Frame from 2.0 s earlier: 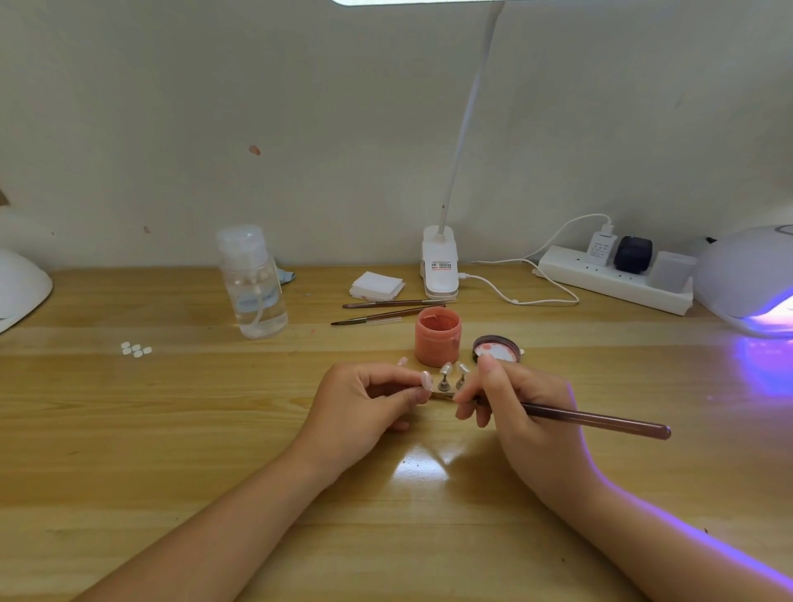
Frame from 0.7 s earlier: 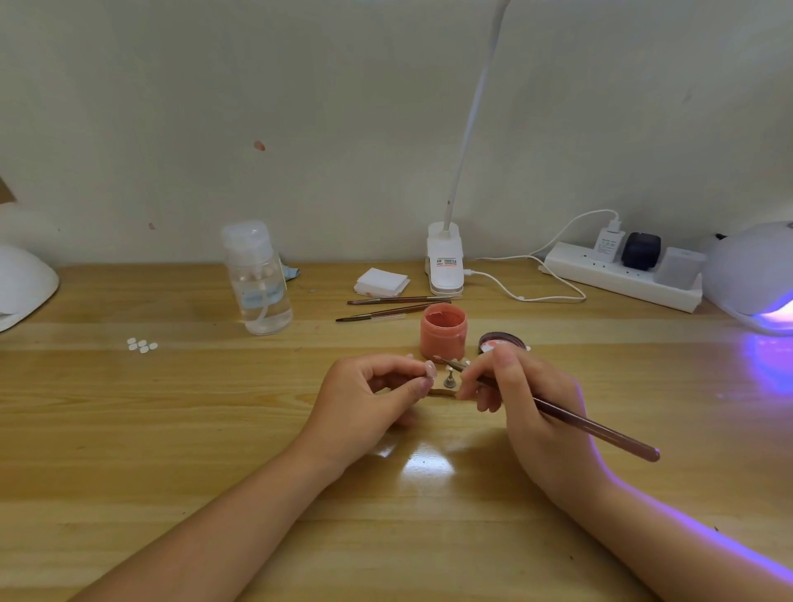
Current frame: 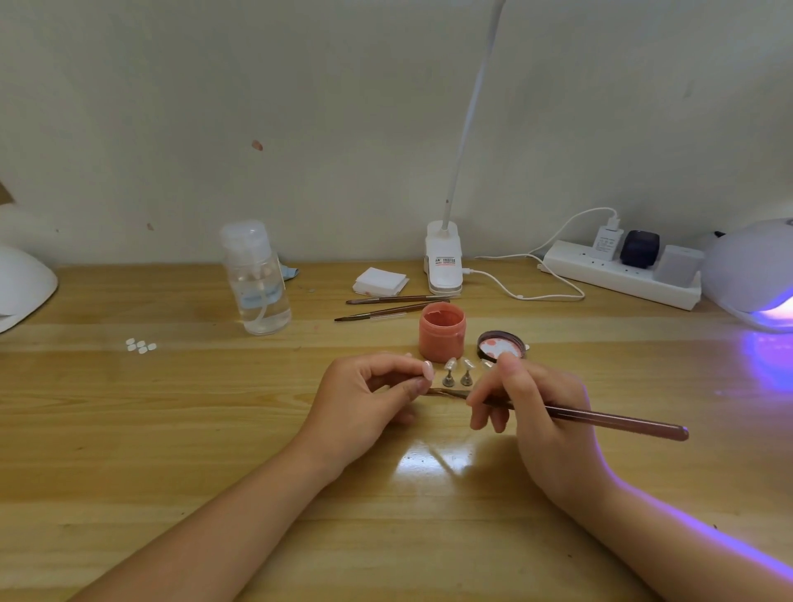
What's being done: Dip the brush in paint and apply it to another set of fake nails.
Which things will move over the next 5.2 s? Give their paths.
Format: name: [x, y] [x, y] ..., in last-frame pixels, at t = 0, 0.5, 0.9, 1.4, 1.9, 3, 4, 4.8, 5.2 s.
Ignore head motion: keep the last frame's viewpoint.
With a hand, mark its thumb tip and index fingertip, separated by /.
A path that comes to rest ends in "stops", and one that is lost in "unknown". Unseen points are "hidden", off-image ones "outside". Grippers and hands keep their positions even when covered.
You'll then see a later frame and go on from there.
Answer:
brown nail brush: [563, 413] [564, 414] [562, 418] [565, 408] [563, 409] [554, 405] [553, 401] [571, 383] [556, 367]
fake nail on metal stand: [428, 371] [429, 372] [430, 372] [430, 371] [430, 373] [432, 373] [432, 374] [402, 326] [416, 339]
left hand: [431, 381]/[444, 371] [431, 384]/[445, 374] [431, 382]/[446, 373] [426, 382]/[443, 372] [426, 384]/[441, 377] [427, 385]/[443, 378] [430, 383]/[447, 372] [417, 331]/[417, 331] [429, 345]/[423, 311]
right hand: [502, 354]/[471, 403] [502, 354]/[472, 402] [495, 362]/[472, 414] [500, 360]/[471, 413] [501, 357]/[467, 409] [503, 347]/[464, 388] [503, 343]/[461, 383] [517, 324]/[498, 337] [522, 312]/[505, 324]

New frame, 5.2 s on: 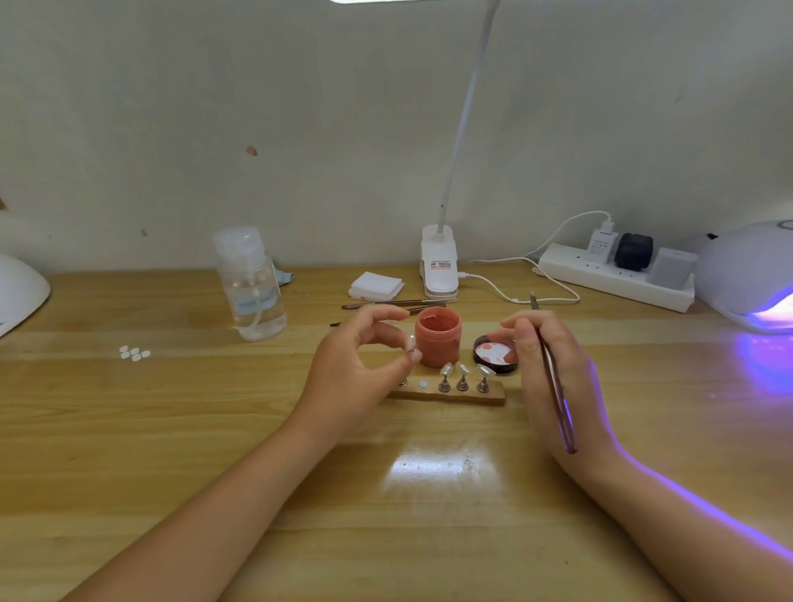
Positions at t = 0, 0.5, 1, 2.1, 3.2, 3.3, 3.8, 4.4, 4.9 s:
brown nail brush: [551, 372] [550, 371] [553, 372] [550, 371] [575, 374] [579, 373] [581, 304] [478, 271] [461, 272]
fake nail on metal stand: [411, 345] [430, 364] [429, 369] [409, 373] stops
fake nail on metal stand: [445, 375] [445, 375] [445, 375] [433, 382] [446, 372] [443, 376] [456, 394] [458, 404] [460, 401]
left hand: [424, 351]/[418, 317] [441, 370]/[431, 321] [436, 381]/[429, 322] [446, 394]/[452, 349] [464, 391]/[463, 377] [463, 397]/[462, 383] [465, 416]/[475, 393] [469, 409]/[479, 386] [473, 406]/[482, 397]
right hand: [516, 317]/[500, 329] [511, 321]/[493, 334] [514, 322]/[495, 335] [507, 328]/[493, 334] [542, 314]/[505, 313] [545, 314]/[503, 314] [525, 264]/[526, 292] [442, 286]/[456, 284] [433, 289]/[448, 288]

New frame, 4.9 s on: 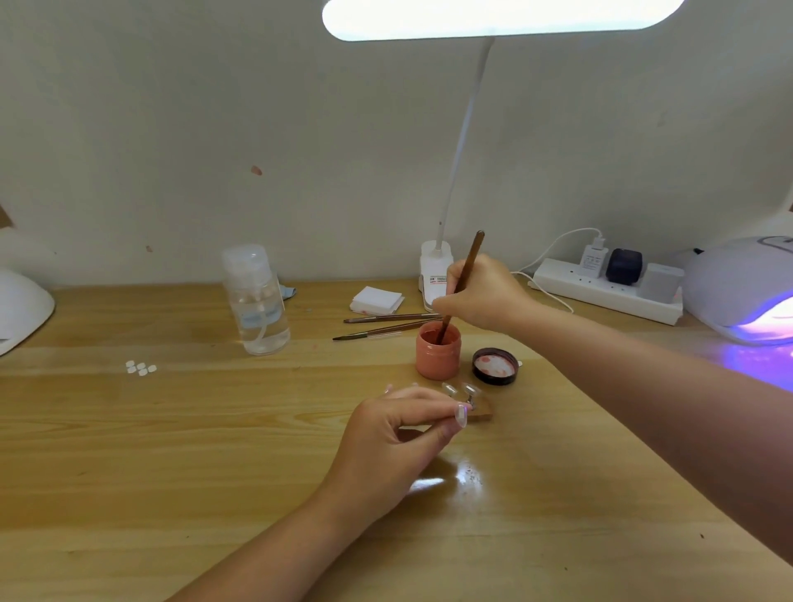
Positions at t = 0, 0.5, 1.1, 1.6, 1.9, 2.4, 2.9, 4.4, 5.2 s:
brown nail brush: [460, 288] [502, 270] [524, 264] [543, 304] [550, 412] [545, 420] stops
wooden nail display holder: [475, 412] [475, 412] [475, 412] [435, 394] [442, 397] [433, 397] stops
fake nail on metal stand: [462, 413] [472, 428] [469, 438] [446, 405] [434, 395] [435, 401] stops
left hand: [474, 418]/[482, 409] [470, 432]/[485, 422] [467, 443]/[488, 431] [448, 410]/[466, 399] [433, 404]/[450, 395] [434, 407]/[451, 403] [435, 407]/[452, 400] stops
right hand: [434, 304]/[448, 304] [468, 282]/[486, 284] [490, 273]/[506, 277] [501, 270]/[486, 282] [477, 353]/[472, 388] [485, 362]/[462, 403] stops

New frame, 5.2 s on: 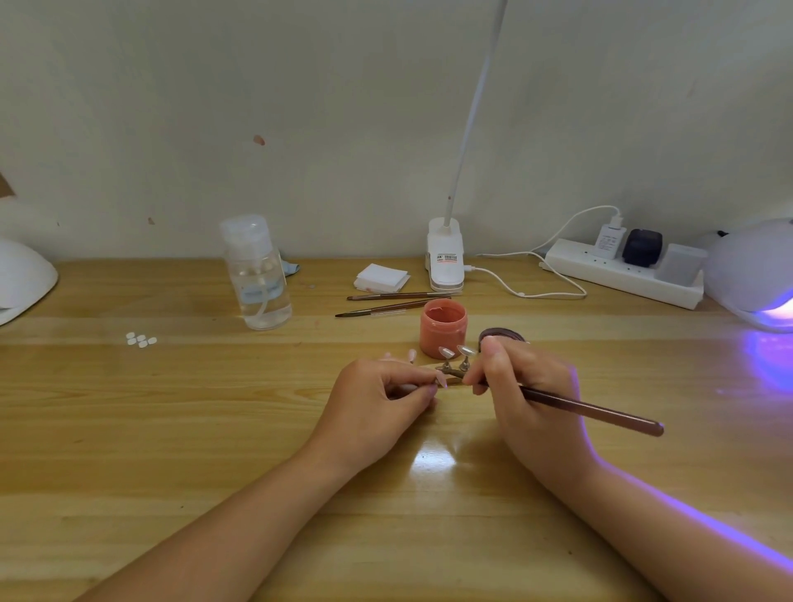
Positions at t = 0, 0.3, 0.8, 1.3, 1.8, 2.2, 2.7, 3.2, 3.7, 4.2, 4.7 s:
brown nail brush: [551, 400] [563, 397] [581, 385] [579, 404] [593, 395] [581, 401] [573, 407] [565, 401] [564, 397] [570, 403] [561, 378]
wooden nail display holder: [431, 371] [432, 373] [450, 376] stops
right hand: [492, 339]/[467, 386] [502, 340]/[477, 392] [521, 328]/[489, 381] [521, 336]/[487, 377] [532, 339]/[495, 399] [516, 342]/[488, 407] [509, 340]/[480, 387] [506, 337]/[473, 384] [507, 337]/[475, 386] [490, 342]/[479, 400] [476, 321]/[476, 343]

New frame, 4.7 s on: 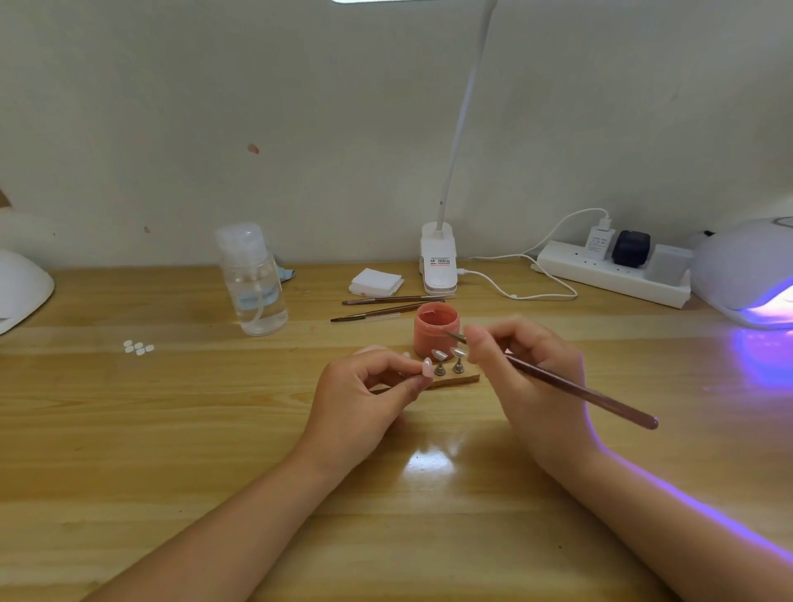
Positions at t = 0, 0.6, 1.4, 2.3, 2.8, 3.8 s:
brown nail brush: [548, 377] [521, 245] [458, 271] [507, 250] [552, 279] [556, 405]
wooden nail display holder: [440, 379] [440, 379] [440, 379] [440, 379] [417, 367] [423, 369]
right hand: [465, 324]/[465, 345] [453, 237]/[491, 264] [427, 287]/[437, 295] [479, 257]/[489, 273] [502, 239]/[484, 272] [488, 346]/[461, 396]

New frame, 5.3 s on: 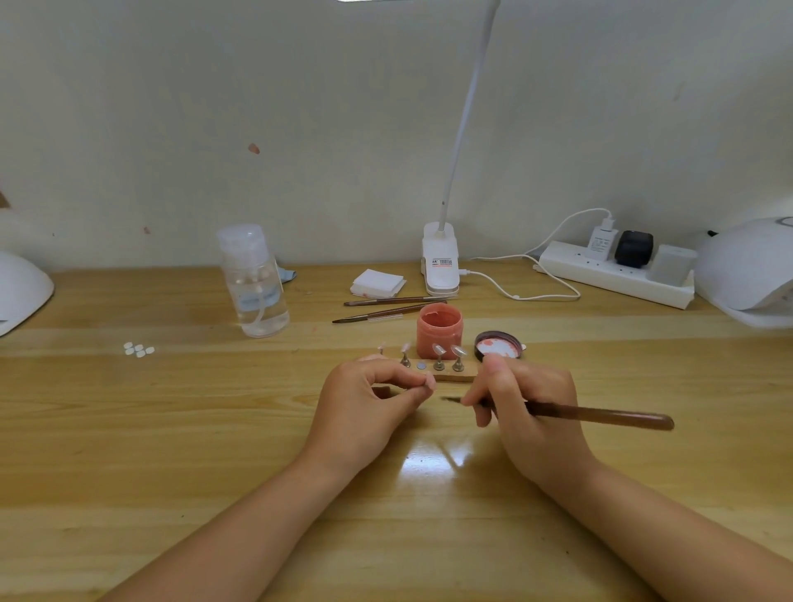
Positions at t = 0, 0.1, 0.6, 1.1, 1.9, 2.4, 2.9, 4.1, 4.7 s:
brown nail brush: [558, 411] [561, 406] [545, 406] [545, 410] [562, 404] [494, 393] [503, 392] [480, 386] [480, 386]
fake nail on metal stand: [430, 382] [428, 374] [430, 372] [428, 371] [428, 371] [428, 368] [437, 363] [426, 362] [427, 363]
left hand: [436, 384]/[439, 380] [435, 386]/[439, 377] [431, 375]/[442, 373] [428, 374]/[442, 370] [427, 376]/[440, 371] [426, 378]/[444, 365] [442, 380]/[440, 360] [402, 382]/[402, 327] [402, 383]/[397, 331]
right hand: [489, 350]/[463, 404] [500, 340]/[470, 384] [484, 342]/[456, 380] [481, 344]/[454, 383] [504, 332]/[471, 366] [419, 388]/[438, 354] [429, 375]/[447, 355] [421, 371]/[432, 352] [424, 371]/[431, 353]

